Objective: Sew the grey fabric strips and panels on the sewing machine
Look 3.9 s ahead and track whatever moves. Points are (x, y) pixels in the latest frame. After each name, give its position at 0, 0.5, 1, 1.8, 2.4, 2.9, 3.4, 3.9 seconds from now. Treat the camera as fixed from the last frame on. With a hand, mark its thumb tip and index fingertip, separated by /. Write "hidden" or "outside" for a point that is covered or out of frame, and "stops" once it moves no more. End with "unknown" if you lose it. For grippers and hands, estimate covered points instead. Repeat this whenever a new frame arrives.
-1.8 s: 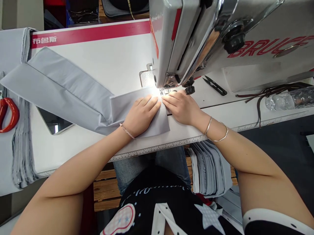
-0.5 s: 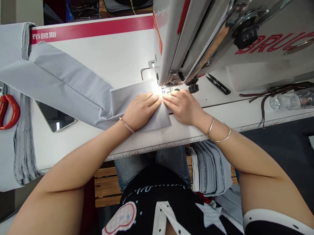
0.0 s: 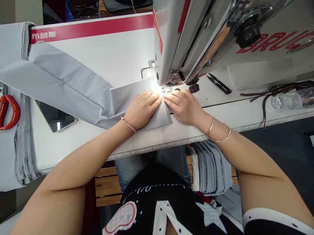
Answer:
grey fabric strip: (82, 93) (82, 93) (82, 92) (82, 92) (94, 97) (84, 101) (75, 115) (89, 129)
left hand: (158, 104)/(162, 98) (157, 103)/(161, 99) (157, 102)/(161, 98) (157, 100)/(160, 95) (156, 103)/(163, 98) (155, 106)/(162, 100) (157, 146)/(160, 136) (150, 162)/(154, 155)
right hand: (170, 105)/(161, 101) (171, 106)/(162, 103) (171, 105)/(161, 101) (171, 106)/(161, 99) (170, 109)/(164, 101) (173, 116)/(170, 110) (199, 166)/(193, 160) (166, 164)/(163, 154)

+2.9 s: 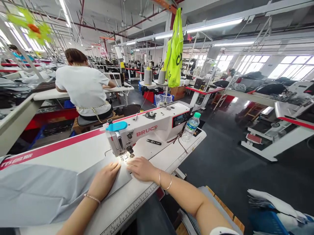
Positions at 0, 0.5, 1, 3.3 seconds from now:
grey fabric strip: (52, 193) (37, 211) (48, 222) outside
left hand: (116, 172)/(121, 166) (123, 211)/(124, 198) outside/(119, 218) outside
right hand: (131, 173)/(127, 169) (160, 203)/(154, 201) (132, 222)/(130, 218) unknown

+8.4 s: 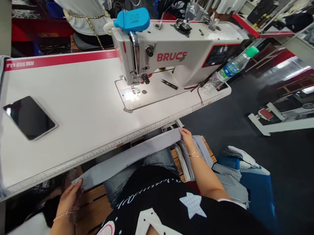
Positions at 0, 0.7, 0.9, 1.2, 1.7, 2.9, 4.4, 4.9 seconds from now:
left hand: (86, 180)/(82, 181) (82, 177)/(84, 176) (79, 178)/(81, 177) (76, 180)/(76, 180) (73, 181)/(59, 178) unknown

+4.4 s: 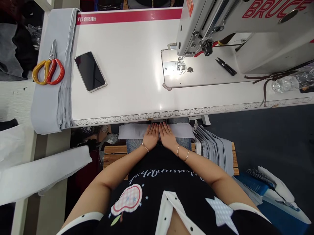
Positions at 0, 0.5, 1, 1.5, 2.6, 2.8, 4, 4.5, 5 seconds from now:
grey fabric strip: (157, 131) (156, 130) (158, 131) (201, 143) (242, 160) (236, 159) (247, 168) (242, 158) hidden
left hand: (157, 134)/(158, 125) (144, 137)/(142, 125) (125, 134)/(125, 135) (129, 128)/(130, 124) (220, 117)/(219, 115) (213, 131)/(216, 126) (213, 144)/(216, 138) unknown
right hand: (161, 135)/(159, 125) (176, 136)/(175, 125) unknown

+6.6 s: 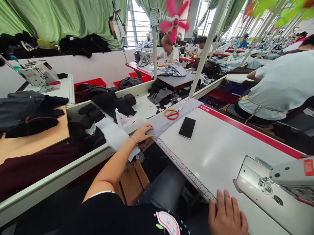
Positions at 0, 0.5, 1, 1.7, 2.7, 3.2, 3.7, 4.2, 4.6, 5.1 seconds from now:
left hand: (153, 135)/(154, 130) (131, 164)/(133, 166) (130, 157)/(130, 160) (129, 161)/(130, 157) (132, 161)/(132, 158) (132, 158)/(133, 154) (132, 159)/(133, 155) (134, 159)/(134, 156) (132, 158)/(132, 155) (131, 159)/(131, 154)
right hand: (213, 199)/(222, 190) (210, 198)/(219, 189) (208, 199)/(218, 190) (207, 200)/(216, 190) stops

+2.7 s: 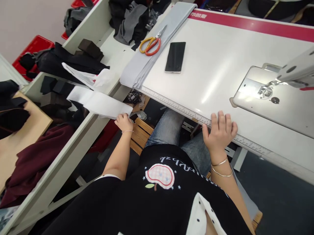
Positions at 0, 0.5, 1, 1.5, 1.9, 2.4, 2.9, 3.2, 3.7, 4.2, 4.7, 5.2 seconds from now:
white interfacing strip: (101, 103) (101, 103) (101, 103) (101, 103) (101, 103) (101, 103) (101, 103) (101, 104) (102, 103) (96, 102) (92, 101) (92, 102)
left hand: (129, 119)/(128, 117) (129, 117)/(127, 113) (129, 118)/(128, 114) (130, 117)/(129, 115) (128, 117)/(127, 115) (128, 118)/(126, 115) (120, 113)/(120, 113) (118, 112)/(116, 110) (105, 102)/(97, 100) (116, 112)/(111, 112) (115, 115)/(107, 116) (116, 116)/(109, 118)
right hand: (203, 125)/(212, 114) (204, 125)/(211, 114) (204, 125)/(211, 114) (205, 126)/(211, 114) (205, 125)/(211, 114) (205, 125)/(211, 114) (204, 124)/(213, 113) (204, 124)/(214, 114) (203, 124)/(214, 113) (160, 119)/(159, 119) (118, 117)/(119, 118) (117, 115)/(118, 117)

